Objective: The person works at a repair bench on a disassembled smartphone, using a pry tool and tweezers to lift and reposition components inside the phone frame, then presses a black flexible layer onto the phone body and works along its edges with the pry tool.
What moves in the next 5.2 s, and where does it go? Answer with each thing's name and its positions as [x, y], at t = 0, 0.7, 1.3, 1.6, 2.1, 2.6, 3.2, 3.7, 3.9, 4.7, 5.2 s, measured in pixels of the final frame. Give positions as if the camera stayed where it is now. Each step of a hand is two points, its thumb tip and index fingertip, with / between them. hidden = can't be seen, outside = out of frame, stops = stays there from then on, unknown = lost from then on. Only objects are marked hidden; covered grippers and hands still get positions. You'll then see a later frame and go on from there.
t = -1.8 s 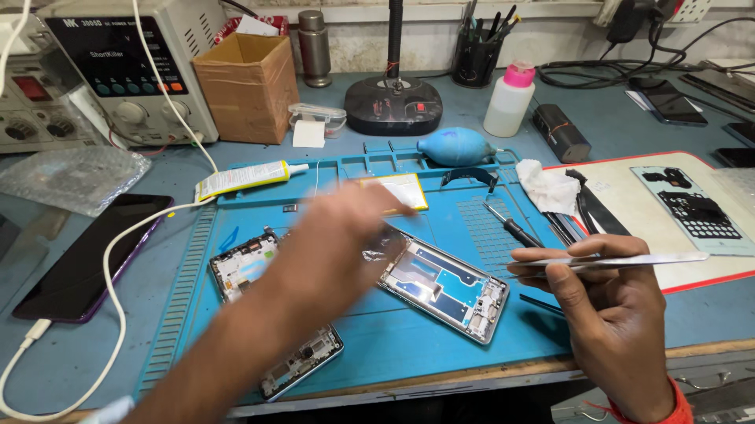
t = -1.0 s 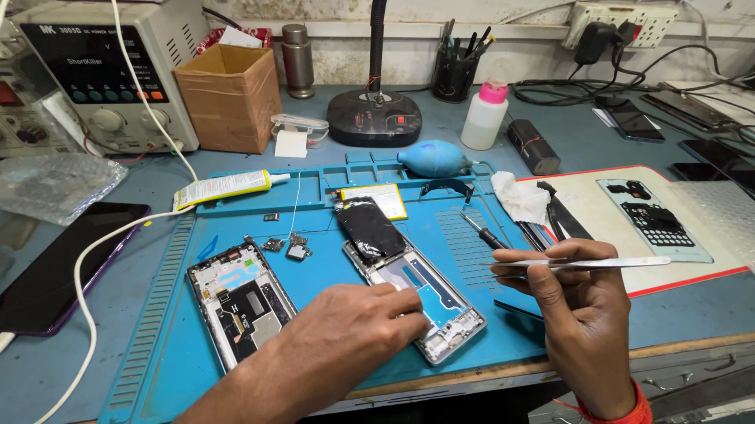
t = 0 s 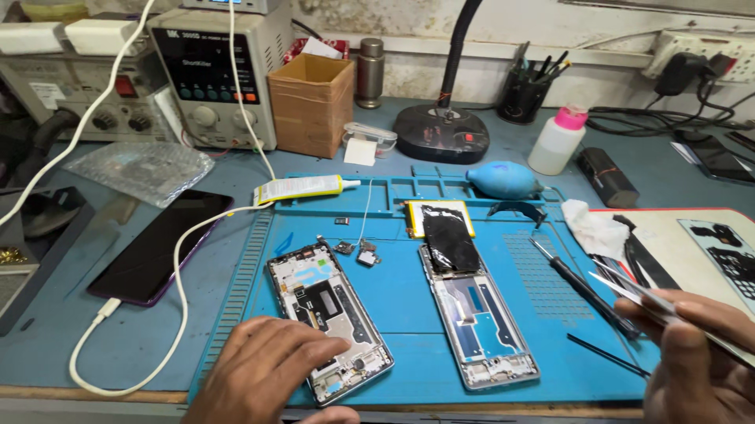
metal tweezers: [675, 318] [487, 395] [452, 407] [435, 400] [425, 411] [424, 401] [424, 409] [428, 406] [428, 407] [451, 411] [450, 412]
left hand: [352, 413]/[337, 346] [384, 406]/[376, 369] [385, 412]/[364, 384] [383, 407]/[360, 387] [382, 412]/[365, 381] [382, 413]/[363, 378] [381, 414]/[362, 379] [364, 391]/[366, 378] [366, 393]/[371, 375] [364, 380]/[359, 374] [362, 372]/[360, 364]
right hand: [684, 326]/[677, 321] [481, 392]/[475, 378] outside/[462, 392] outside/[456, 392] [443, 402]/[422, 405] [448, 405]/[434, 402] outside/[433, 400] [449, 403]/[427, 400] [448, 403]/[425, 398] [475, 406]/[446, 397] [474, 405]/[446, 398]

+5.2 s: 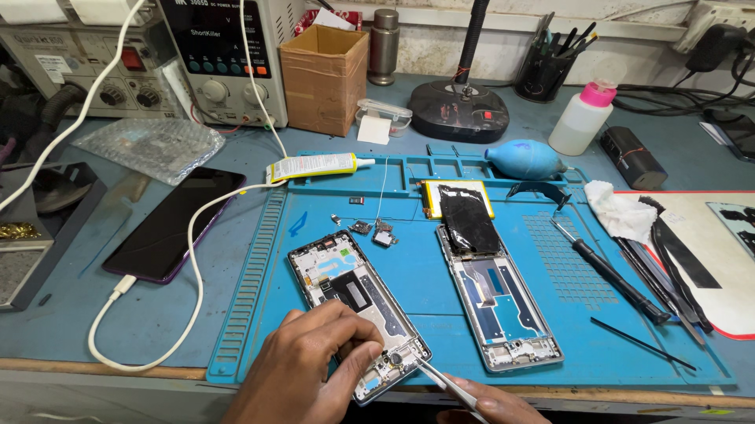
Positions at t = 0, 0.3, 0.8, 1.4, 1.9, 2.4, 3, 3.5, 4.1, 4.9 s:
metal tweezers: [458, 393] [459, 394] [491, 405] [515, 370] [515, 369] [527, 379] [540, 383] [547, 384] [713, 355] [566, 368]
tiny black phone component: hidden [381, 348] [373, 340] [406, 371] [406, 373] [410, 374] [410, 371] [406, 366] [451, 351] [473, 344]
left hand: [375, 353]/[372, 346] [367, 350]/[365, 340] [365, 335]/[360, 335] [384, 358]/[395, 364] [389, 363]/[397, 370] [389, 362]/[400, 367] [392, 360]/[402, 363] [386, 354]/[396, 361] [433, 344]/[434, 351] [463, 339]/[461, 339]
right hand: [482, 387]/[453, 379] [486, 388]/[456, 380] [503, 418]/[487, 383] [532, 374]/[498, 352] [529, 371]/[498, 352] [537, 377]/[506, 369] [557, 378]/[524, 373] [567, 378]/[533, 371] [698, 359]/[617, 360] [482, 355]/[493, 350]

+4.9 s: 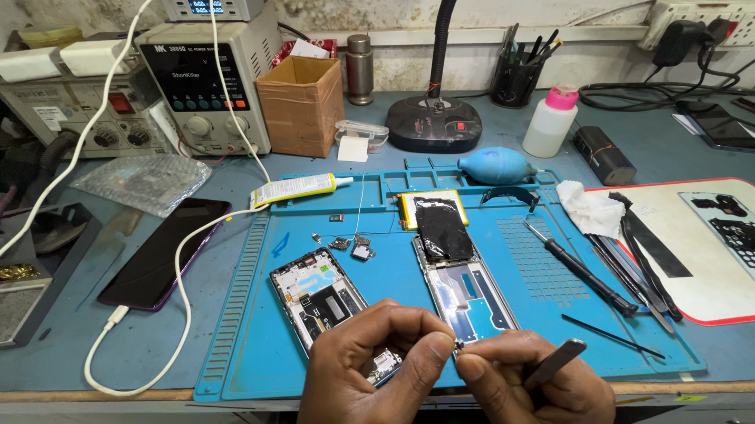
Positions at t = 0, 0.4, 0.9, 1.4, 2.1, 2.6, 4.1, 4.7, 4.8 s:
metal tweezers: [552, 365] [571, 364] [573, 369] [577, 385] [594, 372] [702, 270] [618, 282] [612, 285] [612, 286]
left hand: [443, 343]/[442, 343] [448, 344]/[448, 345] [442, 340]/[446, 344] [456, 350]/[454, 348] [447, 340]/[454, 349] [465, 350]/[461, 342] [454, 349]/[463, 344] stops
right hand: [471, 358]/[481, 353] [491, 363]/[495, 364] [478, 359]/[491, 335] [479, 360]/[492, 337] [520, 347]/[518, 342] [651, 264]/[633, 304] [559, 279]/[555, 274] stops

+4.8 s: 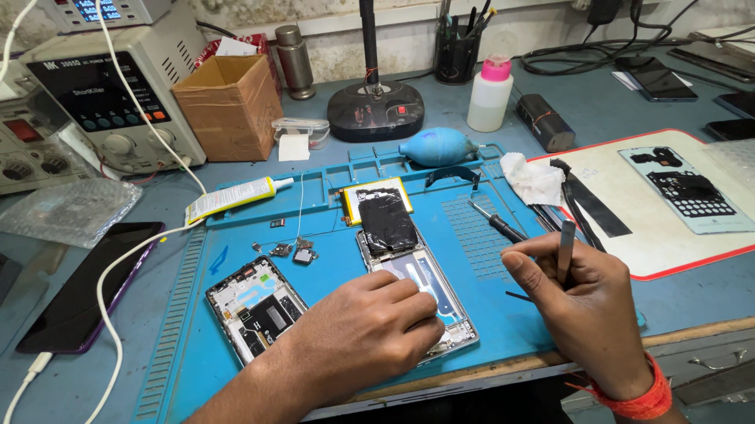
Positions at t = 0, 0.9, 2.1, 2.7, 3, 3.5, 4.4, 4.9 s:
metal tweezers: [565, 254] [561, 255] [559, 256] [556, 256] [556, 257] [581, 243] [567, 276] [542, 297]
left hand: [415, 341]/[426, 332] [429, 344]/[416, 343] [425, 349]/[421, 343] [419, 352]/[421, 332] [427, 349]/[414, 343] [411, 336]/[421, 321] [437, 344]/[432, 331] [436, 350]/[429, 337]
right hand: [511, 258]/[508, 253] [509, 260]/[507, 257] [508, 261]/[505, 257] [506, 260]/[505, 257] [507, 259]/[505, 258] [538, 246]/[529, 266] [525, 292]/[518, 281] [504, 315]/[514, 307]

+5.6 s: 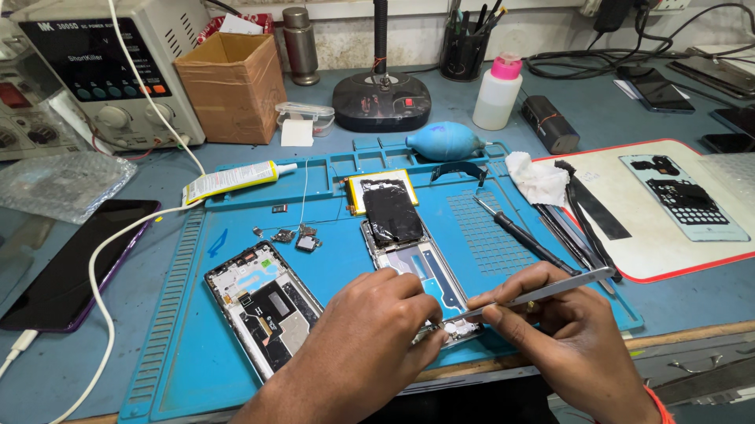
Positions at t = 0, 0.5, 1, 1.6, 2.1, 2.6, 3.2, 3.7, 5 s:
metal tweezers: [531, 296] [531, 296] [527, 298] [528, 299] [525, 301] [523, 299] [528, 300] [526, 299] [544, 287]
left hand: [437, 346]/[423, 334] [431, 339]/[421, 336] [419, 340]/[425, 331] [418, 335]/[431, 325] [422, 338]/[430, 327] [424, 337]/[429, 322] [429, 336]/[429, 322] [425, 336]/[429, 326] [423, 333]/[436, 319]
right hand: [492, 312]/[500, 304] [490, 314]/[495, 307] [490, 314]/[496, 309] [488, 315]/[497, 309] [485, 316]/[493, 314] [484, 315]/[489, 312] [486, 313]/[493, 312] [486, 313]/[494, 309] [505, 296]/[507, 285]

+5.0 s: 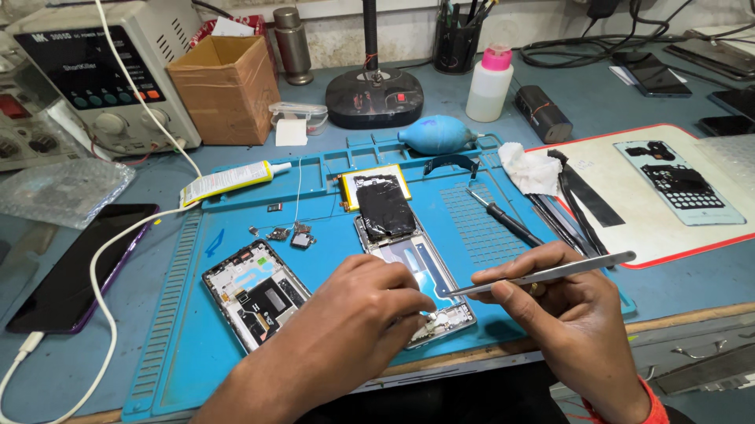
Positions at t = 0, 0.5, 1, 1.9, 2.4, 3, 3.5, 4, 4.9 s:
metal tweezers: [540, 277] [571, 295] [490, 354] [447, 367] [437, 373] [421, 382] [432, 377] [481, 358] [537, 365]
phone frame with green sticker: [264, 304] [264, 304] [272, 333] [276, 332] [276, 333] [270, 338] [270, 338] [274, 336] [284, 349]
left hand: [420, 326]/[433, 311] [310, 422]/[303, 331] [338, 417]/[330, 370] outside/[314, 386] [310, 423]/[312, 386] [312, 412]/[313, 375] [311, 409]/[315, 371] [358, 406]/[336, 376] outside/[377, 320]
right hand: [502, 287]/[504, 276] [544, 283]/[525, 273] [457, 352]/[458, 339] [417, 372]/[427, 366] [411, 381]/[418, 371] [420, 380]/[427, 368] [430, 375]/[437, 362] [488, 355]/[495, 340] [526, 356]/[523, 346]

